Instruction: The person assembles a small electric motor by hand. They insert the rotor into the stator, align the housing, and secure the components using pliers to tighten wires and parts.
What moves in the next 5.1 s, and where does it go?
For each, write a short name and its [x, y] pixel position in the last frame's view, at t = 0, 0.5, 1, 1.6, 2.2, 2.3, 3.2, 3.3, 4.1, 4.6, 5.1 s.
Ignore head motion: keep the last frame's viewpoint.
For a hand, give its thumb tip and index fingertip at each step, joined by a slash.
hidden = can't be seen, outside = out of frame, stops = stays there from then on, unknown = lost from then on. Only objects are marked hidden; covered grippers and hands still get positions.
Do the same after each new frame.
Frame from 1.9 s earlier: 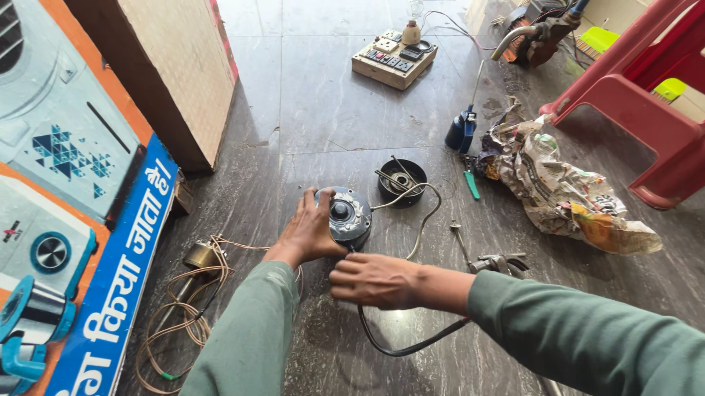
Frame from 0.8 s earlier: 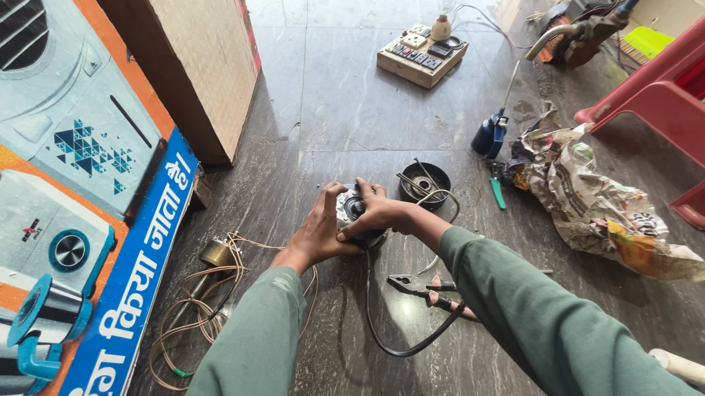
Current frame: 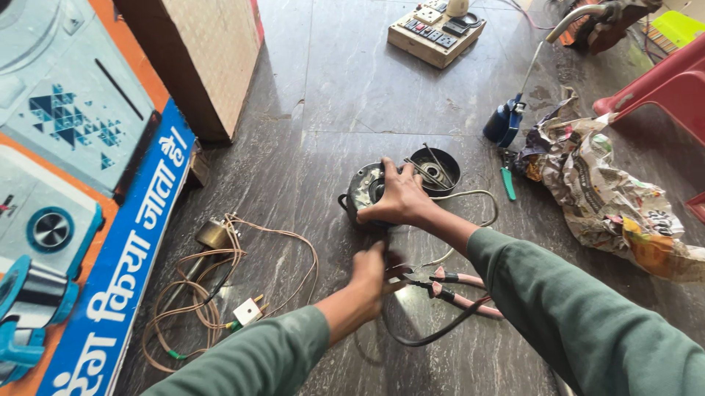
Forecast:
round black electric motor: [377, 195] [369, 190] [363, 190] [354, 189] [342, 179] [339, 180] [336, 181] [338, 181] [349, 180] [348, 181] [348, 186]
black motor cable: [405, 342] [380, 327] [399, 331] [400, 329] [379, 318] [381, 321] [390, 309] [387, 313] [346, 300] stops
left hand: [381, 242]/[393, 253] [384, 213]/[382, 228] [386, 222]/[383, 228] [378, 220]/[376, 229] [359, 215]/[358, 221] [358, 217]/[356, 222] [356, 218]/[363, 227] [359, 220]/[364, 227] [346, 198]/[354, 215] [344, 194]/[349, 214] [341, 195]/[342, 216]
right hand: [362, 220]/[390, 157] [351, 206]/[388, 153] [348, 217]/[364, 160] [339, 215]/[361, 160] [326, 209]/[344, 150] [325, 212]/[340, 151] [323, 207]/[330, 157] [324, 207]/[333, 156] [322, 188]/[345, 151] [344, 170]/[349, 154] [342, 209]/[303, 180]

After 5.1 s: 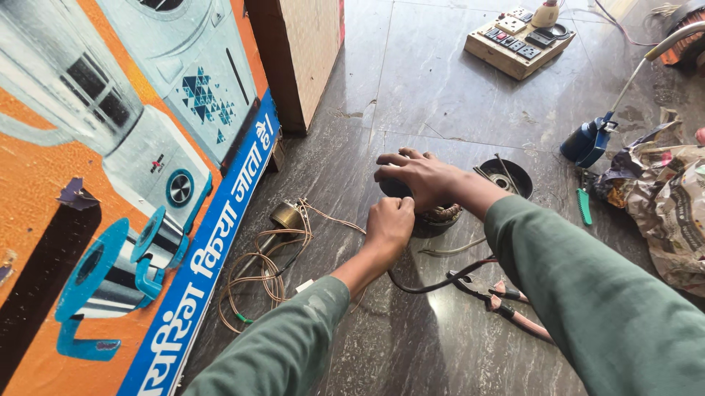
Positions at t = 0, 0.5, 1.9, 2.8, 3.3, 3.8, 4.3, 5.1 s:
round black electric motor: [416, 187] [429, 193] [440, 191] [437, 193] [443, 188] [448, 189] [439, 194] [434, 195]
black motor cable: [415, 290] [430, 301] [426, 306] [354, 235] [344, 235] [354, 231] [357, 232] [352, 235]
left hand: [410, 195]/[406, 216] [407, 206]/[414, 226] [421, 225]/[417, 236] [372, 167]/[386, 189] [368, 175]/[380, 195] [385, 177]/[398, 194] [379, 181]/[394, 197] [368, 184]/[383, 203]
right hand: [407, 209]/[373, 176] [409, 208]/[391, 167] [412, 209]/[408, 195] [407, 199]/[400, 191] [400, 202]/[406, 199] [403, 202]/[404, 195] [406, 212]/[400, 196] [425, 225]/[406, 171]

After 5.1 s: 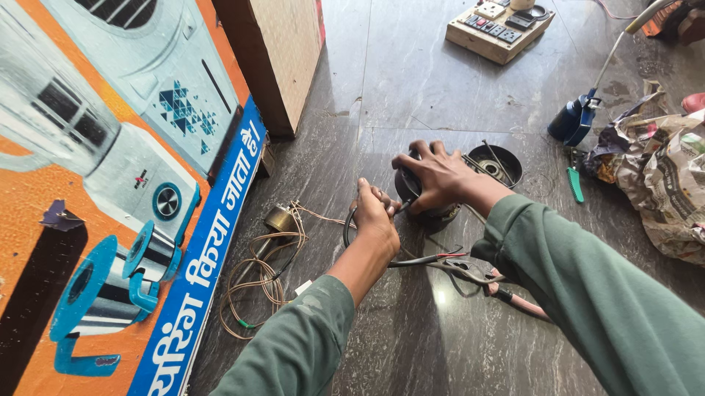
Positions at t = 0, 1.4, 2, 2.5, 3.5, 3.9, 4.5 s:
round black electric motor: [424, 185] [442, 182] [450, 185] [441, 186] [461, 183] [458, 184] [454, 183]
black motor cable: [347, 232] [351, 240] [361, 234] [349, 227] [342, 235] [349, 257] [391, 299]
left hand: [359, 180]/[374, 197] [373, 187]/[387, 204] [385, 177]/[399, 194] [386, 176]/[401, 192] [381, 178]/[400, 199] [434, 266]/[416, 264] [421, 229]/[411, 234]
right hand: [418, 215]/[395, 164] [408, 214]/[405, 197] [416, 206]/[420, 199] [410, 204]/[415, 197] [421, 204]/[431, 194] [419, 204]/[425, 190] [432, 223]/[402, 183]

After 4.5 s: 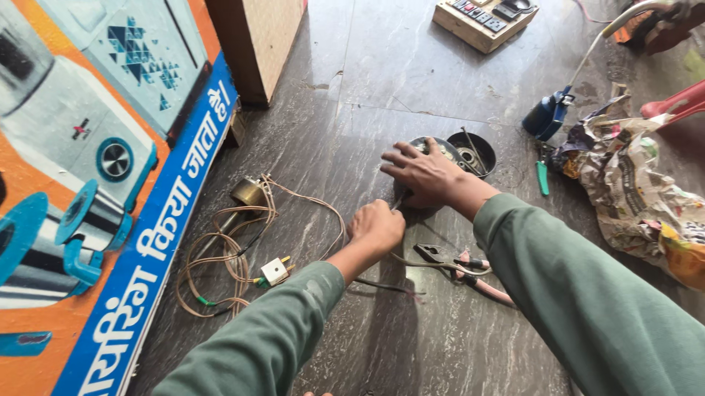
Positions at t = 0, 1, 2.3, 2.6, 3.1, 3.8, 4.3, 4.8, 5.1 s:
round black electric motor: [431, 168] [422, 171] [418, 169] [415, 171] [425, 165] [421, 163] [418, 161] [424, 160] [429, 162]
black motor cable: [360, 280] [359, 273] [381, 281] [382, 284] [372, 268] [430, 254] [445, 251] [435, 266] [380, 259]
left hand: [395, 212]/[385, 217] [396, 202]/[379, 219] [404, 191]/[400, 208] [411, 186]/[400, 209] [409, 190]/[394, 204] [417, 192]/[413, 198] [425, 197]/[413, 196] [417, 205]/[408, 207] [406, 203]/[397, 209]
right hand: [406, 207]/[380, 165] [418, 201]/[411, 133] [407, 205]/[402, 137] [407, 198]/[395, 138] [392, 182]/[379, 176] [392, 182]/[377, 168] [397, 184]/[382, 170] [396, 184]/[379, 169] [392, 193]/[384, 163]

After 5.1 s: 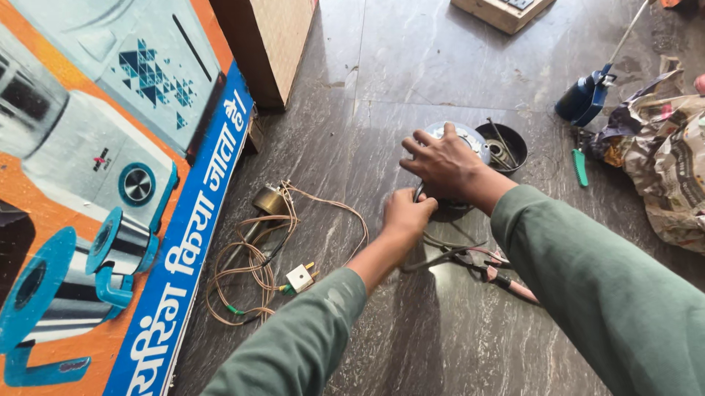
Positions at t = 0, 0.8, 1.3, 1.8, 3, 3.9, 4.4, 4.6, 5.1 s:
round black electric motor: [455, 158] [444, 167] [445, 164] [457, 174] [448, 171] [444, 178] [452, 181] stops
black motor cable: [408, 268] [377, 267] [374, 262] [353, 225] [362, 198] stops
grey motor cable: [468, 246] [468, 246] [468, 246] [468, 246] [477, 284] [461, 320] [479, 322] [466, 326] [448, 309]
left hand: [431, 203]/[422, 209] [414, 210]/[406, 207] [416, 208]/[403, 196] [428, 208]/[420, 175] [474, 196]/[494, 181] [461, 215]/[484, 200] [441, 224]/[448, 147] [446, 223]/[446, 130] [489, 188]/[432, 131]
right hand: [416, 193]/[406, 162] [439, 202]/[414, 142] [441, 197]/[417, 136] [442, 199]/[434, 137] [472, 201]/[471, 222] [460, 227]/[462, 245] [462, 245]/[460, 254] [453, 275]/[458, 267] [502, 212]/[503, 201]

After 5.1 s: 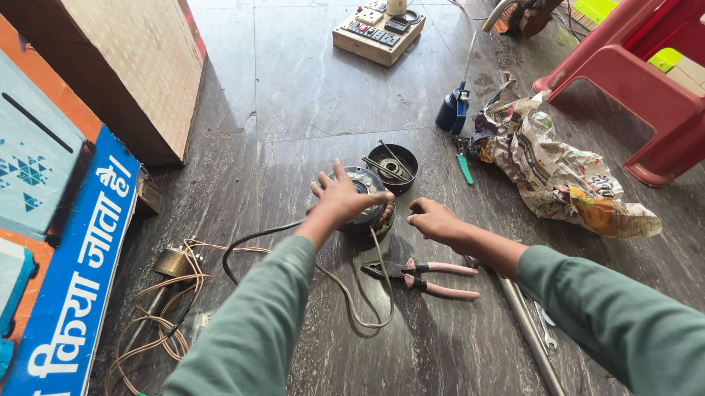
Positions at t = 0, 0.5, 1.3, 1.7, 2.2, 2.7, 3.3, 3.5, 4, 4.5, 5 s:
round black electric motor: [359, 199] [356, 198] [347, 202] [329, 209] [356, 198] [365, 198] [361, 203] [358, 205] [368, 204] [383, 210] [388, 220]
black motor cable: [231, 247] [231, 247] [231, 247] [231, 247] [231, 247] [231, 247] [231, 247] [231, 247] [247, 152] [296, 116] [322, 117]
grey motor cable: [374, 326] [374, 326] [374, 326] [374, 326] [374, 326] [374, 326] [374, 326] [374, 326] [321, 316] [315, 284] [286, 260]
left hand: [390, 200]/[332, 158] [387, 217]/[339, 164] [369, 217]/[318, 170] [346, 219]/[296, 182] [379, 212]/[335, 163] [388, 227]/[364, 167] [356, 206]/[337, 186] [336, 209]/[316, 215] [342, 191]/[343, 188] [368, 188]/[363, 191] [385, 194]/[362, 198]
right hand: [409, 219]/[410, 209] [387, 208]/[381, 198] [375, 210]/[384, 196] [362, 212]/[379, 185] [376, 217]/[393, 204] [403, 181]/[396, 204] [381, 185]/[379, 191] [378, 183]/[375, 187] [388, 189]/[381, 196] [402, 199]/[394, 204] [411, 211]/[404, 217]

